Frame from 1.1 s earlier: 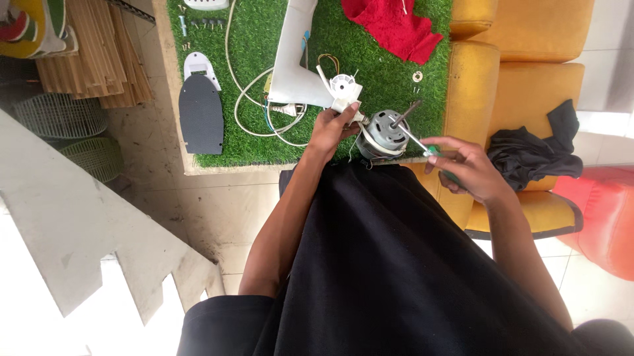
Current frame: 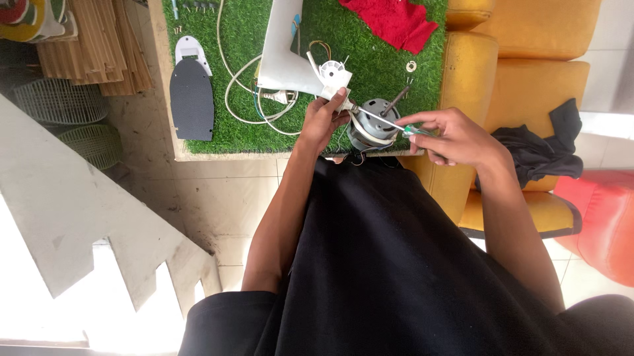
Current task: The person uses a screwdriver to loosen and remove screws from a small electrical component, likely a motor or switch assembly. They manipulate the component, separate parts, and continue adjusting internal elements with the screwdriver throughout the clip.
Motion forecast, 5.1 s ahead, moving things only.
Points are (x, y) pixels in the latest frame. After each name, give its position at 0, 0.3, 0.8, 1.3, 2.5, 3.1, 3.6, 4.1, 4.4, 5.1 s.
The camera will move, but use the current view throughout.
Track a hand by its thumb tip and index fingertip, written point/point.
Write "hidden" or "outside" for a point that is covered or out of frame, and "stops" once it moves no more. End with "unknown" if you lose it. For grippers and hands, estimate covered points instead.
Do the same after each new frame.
green-handled screwdriver: (408, 130) (408, 132) (408, 134) (432, 98) (436, 99) (435, 91) (440, 92) (437, 91) (437, 86) (422, 126)
left hand: (341, 90)/(347, 97) (342, 90)/(346, 98) (344, 88)/(344, 96) (351, 83)/(345, 87) (342, 98)/(344, 98) (345, 112)/(339, 93) (353, 109)/(346, 68) (371, 100)/(364, 86) (361, 91)/(354, 96) (346, 70)/(349, 92)
right hand: (416, 142)/(396, 121) (414, 139)/(397, 124) (414, 136)/(398, 126) (403, 118)/(424, 102) (414, 111)/(423, 94) (410, 104)/(420, 90) (416, 104)/(425, 90) (414, 98)/(422, 86) (413, 95)/(421, 83) (420, 140)/(418, 110)

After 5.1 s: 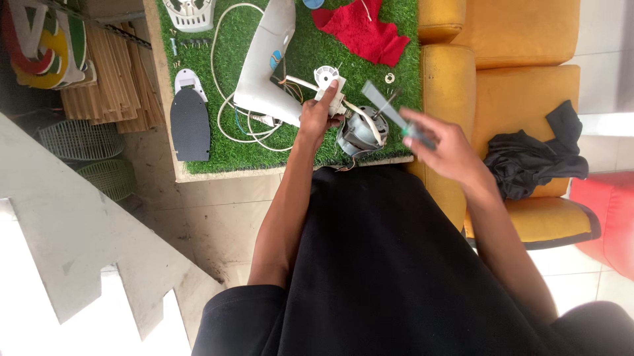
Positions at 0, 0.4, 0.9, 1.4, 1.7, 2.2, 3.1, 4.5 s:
green-handled screwdriver: (407, 128) (394, 136) (401, 126) (411, 93) (393, 107) (390, 112) (390, 147) (403, 119)
left hand: (334, 84)/(340, 103) (332, 81)/(342, 102) (334, 81)/(342, 102) (333, 88)/(345, 98) (334, 87)/(346, 98) (345, 88)/(351, 99) (336, 77)/(343, 87) (343, 78)/(330, 94)
right hand: (406, 141)/(401, 113) (398, 149)/(388, 131) (402, 138)/(397, 118) (395, 105)/(401, 92) (381, 126)/(385, 108) (379, 133)/(384, 113) (397, 160)/(395, 139) (413, 120)/(406, 114)

